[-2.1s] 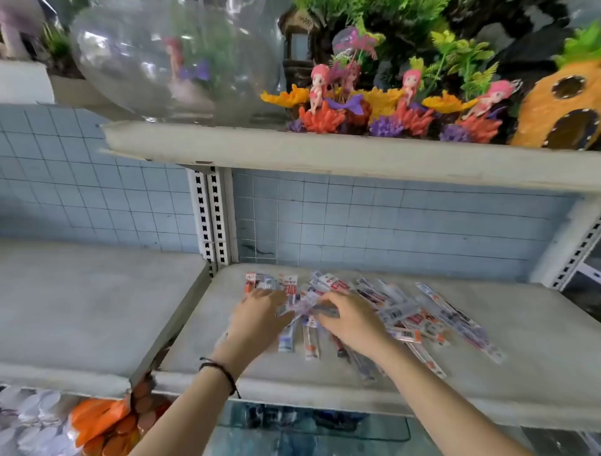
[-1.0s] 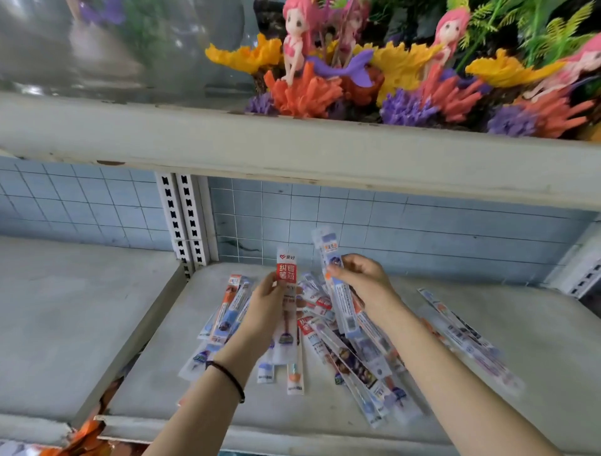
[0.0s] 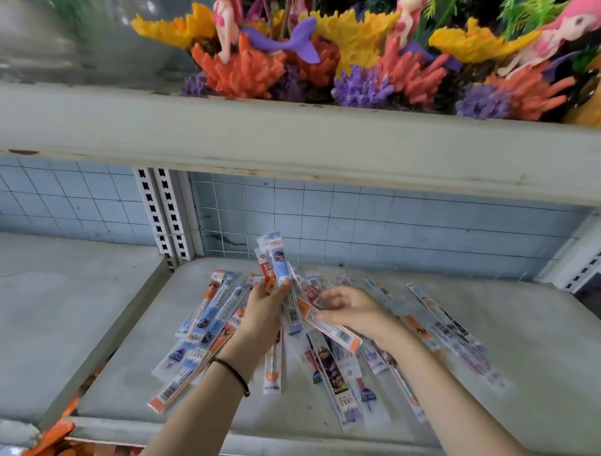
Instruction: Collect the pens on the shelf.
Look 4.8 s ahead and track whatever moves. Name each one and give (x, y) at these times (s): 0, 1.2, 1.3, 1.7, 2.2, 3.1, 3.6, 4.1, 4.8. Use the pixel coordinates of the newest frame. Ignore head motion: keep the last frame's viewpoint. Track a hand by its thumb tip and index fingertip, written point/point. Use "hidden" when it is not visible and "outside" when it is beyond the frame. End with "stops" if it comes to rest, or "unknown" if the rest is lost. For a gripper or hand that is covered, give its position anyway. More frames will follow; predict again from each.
bunch of packaged pens: (279, 284) (264, 309) (262, 310) (263, 309) (293, 291) (277, 300) (274, 299) (266, 309) (283, 321)
blue packaged pen: (283, 282) (253, 295) (250, 297) (251, 296) hidden hidden hidden hidden hidden
orange packaged pen: (329, 326) (269, 309) (266, 310) (267, 309) (292, 291) (277, 306) (273, 309) hidden hidden
clear packaged pen: hidden hidden hidden (310, 295) (304, 271) (290, 290) (285, 295) (335, 290) (286, 321)
left hand: (290, 281)/(293, 280) (271, 284)/(282, 284) (266, 285)/(276, 284) (268, 284)/(275, 285) (294, 272)/(307, 274) (290, 287)/(296, 286) (288, 288)/(289, 287) (275, 285)/(287, 289) (308, 304)/(312, 302)
right hand: (314, 316)/(316, 299) (306, 314)/(317, 311) (302, 321)/(317, 313) (327, 306)/(322, 295) (315, 283)/(314, 273) (295, 304)/(302, 290) (301, 313)/(306, 313) (351, 262)/(350, 265) (356, 295)/(364, 299)

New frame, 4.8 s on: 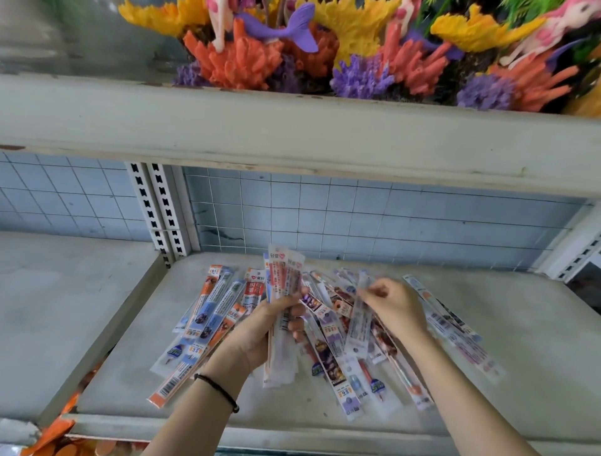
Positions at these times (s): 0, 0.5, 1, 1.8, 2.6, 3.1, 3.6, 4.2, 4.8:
bunch of packaged pens: (282, 315) (293, 316) (271, 290) (283, 330) (287, 341) (272, 331) (269, 324) (270, 299) (279, 308)
white packaged pen: (360, 315) (355, 305) (309, 309) (317, 289) (291, 341) (274, 331) (271, 324) hidden hidden
purple packaged pen: (331, 329) (331, 329) (331, 329) (331, 329) (331, 329) (324, 318) (340, 292) (295, 304) (289, 303)
left hand: (307, 297)/(310, 295) (312, 295)/(322, 296) (297, 278)/(304, 276) (281, 279)/(321, 295) (311, 317)/(314, 309) (289, 298)/(289, 298) (290, 295)/(291, 292) (285, 280)/(295, 277) (291, 290)/(292, 283)
right hand: (354, 287)/(361, 292) (350, 299)/(353, 301) (308, 323)/(311, 316) (337, 279)/(335, 277) (314, 289)/(318, 276) (311, 308)/(338, 321) (335, 293)/(335, 279) (303, 325)/(301, 301) (304, 317)/(299, 309)

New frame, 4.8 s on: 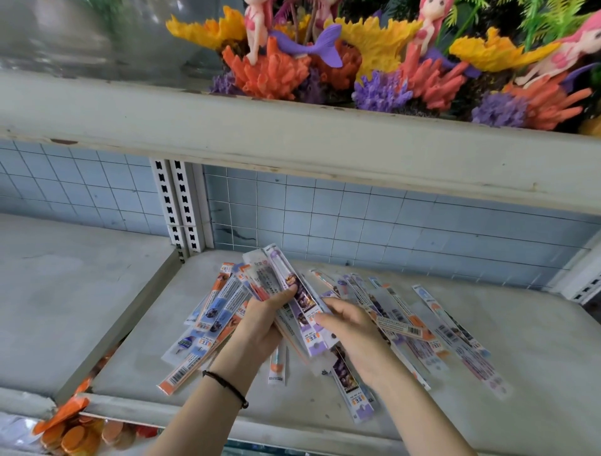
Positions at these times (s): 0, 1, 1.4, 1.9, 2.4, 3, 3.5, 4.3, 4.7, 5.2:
bunch of packaged pens: (287, 308) (285, 326) (279, 337) (291, 332) (292, 301) (302, 313) (266, 294) (278, 316) (309, 317) (291, 316)
purple packaged pen: (300, 299) (322, 286) (309, 312) (288, 323) (290, 299) (299, 315) (269, 295) (278, 309) (303, 313) (283, 311)
blue packaged pen: hidden hidden hidden hidden hidden hidden hidden (344, 333) (332, 321) (308, 316)
purple packaged pen: (346, 376) (346, 376) (346, 376) (346, 376) (346, 376) (346, 376) (346, 376) (355, 325) (341, 306) (327, 295)
left hand: (300, 292)/(301, 285) (296, 299)/(298, 295) (294, 301)/(304, 310) (320, 321)/(317, 325) (320, 290)/(317, 295) (327, 327)/(325, 329) (291, 283)/(288, 292) (298, 298)/(303, 302) (320, 296)/(332, 295) (307, 306)/(308, 301)
right hand: (311, 318)/(307, 310) (338, 282)/(344, 291) (325, 292)/(325, 292) (300, 291)/(305, 276) (308, 259)/(320, 233) (295, 255)/(287, 250) (322, 303)/(328, 297) (328, 306)/(331, 303) (324, 287)/(324, 283) (331, 278)/(329, 278)

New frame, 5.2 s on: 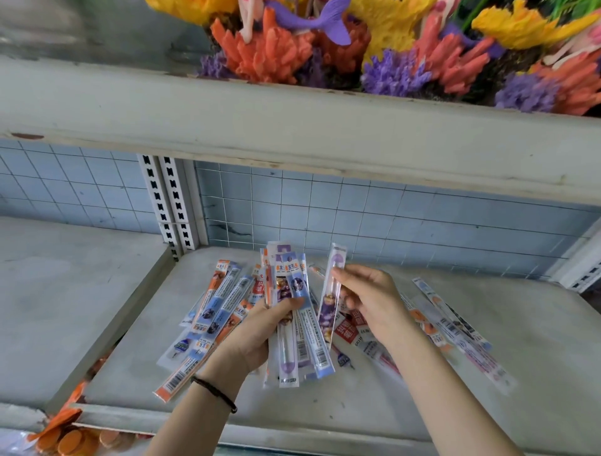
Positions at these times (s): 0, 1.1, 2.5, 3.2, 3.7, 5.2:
bunch of packaged pens: (291, 315) (296, 317) (267, 314) (265, 304) (257, 305) (329, 297)
purple packaged pen: (331, 296) (310, 301) (249, 301) hidden hidden hidden
clear packaged pen with red label: (362, 340) (362, 340) (293, 305) (252, 294) (243, 298) hidden
left hand: (308, 305)/(308, 299) (315, 305)/(324, 310) (273, 300)/(280, 300) (263, 298)/(271, 286) (255, 306)/(271, 297) (347, 328)/(358, 303)
right hand: (331, 275)/(330, 275) (322, 286)/(328, 272) (302, 285)/(305, 281) (281, 266)/(280, 286) (303, 284)/(286, 265) (310, 252)/(315, 222)

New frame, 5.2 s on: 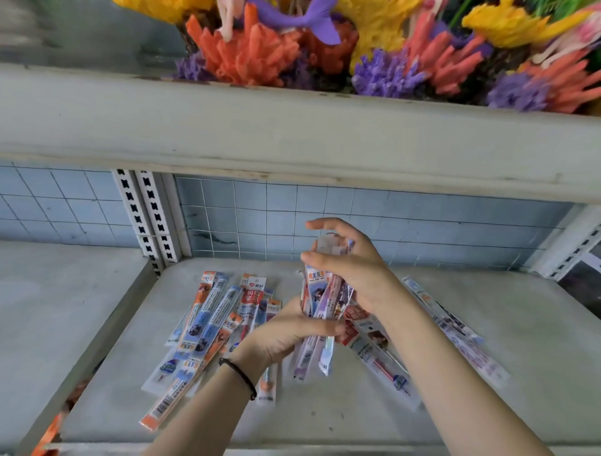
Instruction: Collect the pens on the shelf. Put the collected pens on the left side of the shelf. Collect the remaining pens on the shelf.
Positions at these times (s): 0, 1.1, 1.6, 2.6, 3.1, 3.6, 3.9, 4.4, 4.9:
bunch of packaged pens: (321, 303) (267, 314) (91, 323) (74, 327) (37, 312) stops
bunch of red and orange packaged pens: hidden hidden hidden hidden hidden hidden (363, 314) (353, 303) (314, 297)
left hand: (343, 335)/(352, 309) (258, 352)/(262, 292) outside/(31, 302) outside/(2, 295) (109, 336)/(124, 317) (292, 364)/(281, 340) (316, 348)/(305, 312) (336, 311)/(332, 274) (320, 297)/(321, 297)
right hand: (301, 260)/(304, 228) (259, 241)/(268, 244) (28, 264)/(45, 253) (36, 276)/(49, 260) (179, 311)/(187, 292) (334, 338)/(338, 311) (343, 314)/(359, 297) (352, 312)/(348, 299) (362, 288)/(357, 261)

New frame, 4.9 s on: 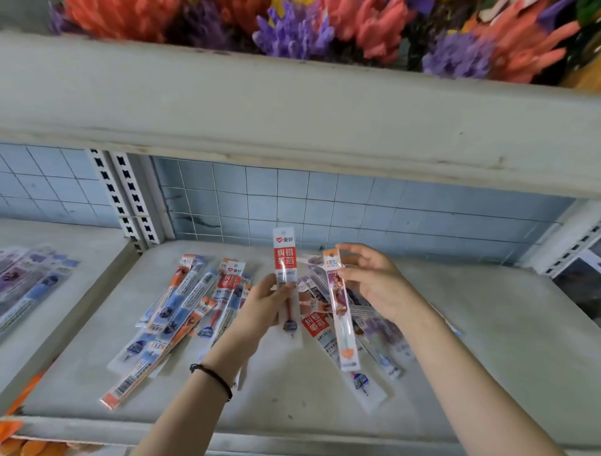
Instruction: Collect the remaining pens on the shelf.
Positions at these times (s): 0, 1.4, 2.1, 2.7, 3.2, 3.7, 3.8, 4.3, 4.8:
bunch of red and orange packaged pens: (287, 285) (295, 313) (289, 315) (266, 305) (278, 308) (290, 301) (294, 301) (283, 305) (287, 304)
orange and white packaged pen: (341, 308) (298, 310) (292, 311) hidden hidden hidden hidden hidden hidden
orange packaged pen: hidden (347, 311) (340, 282) (270, 291) (280, 294) (290, 292) (294, 291) (281, 291) (281, 294)
clear packaged pen with red label: (346, 359) (346, 359) (346, 359) (346, 359) (338, 317) (337, 315) (332, 319) (336, 320) (331, 322)
left hand: (292, 285)/(295, 285) (312, 295)/(316, 292) (298, 295)/(304, 287) (269, 276)/(275, 285) (284, 283)/(289, 290) (296, 279)/(309, 280) (300, 280)/(313, 278) (291, 289)/(294, 287) (298, 280)/(304, 278)
right hand: (336, 278)/(334, 250) (315, 255)/(318, 238) (335, 275)/(337, 267) (308, 328)/(336, 293) (324, 320)/(330, 314) (317, 286)/(316, 276) (315, 286)/(315, 278) (324, 288)/(324, 283) (318, 291)/(320, 282)

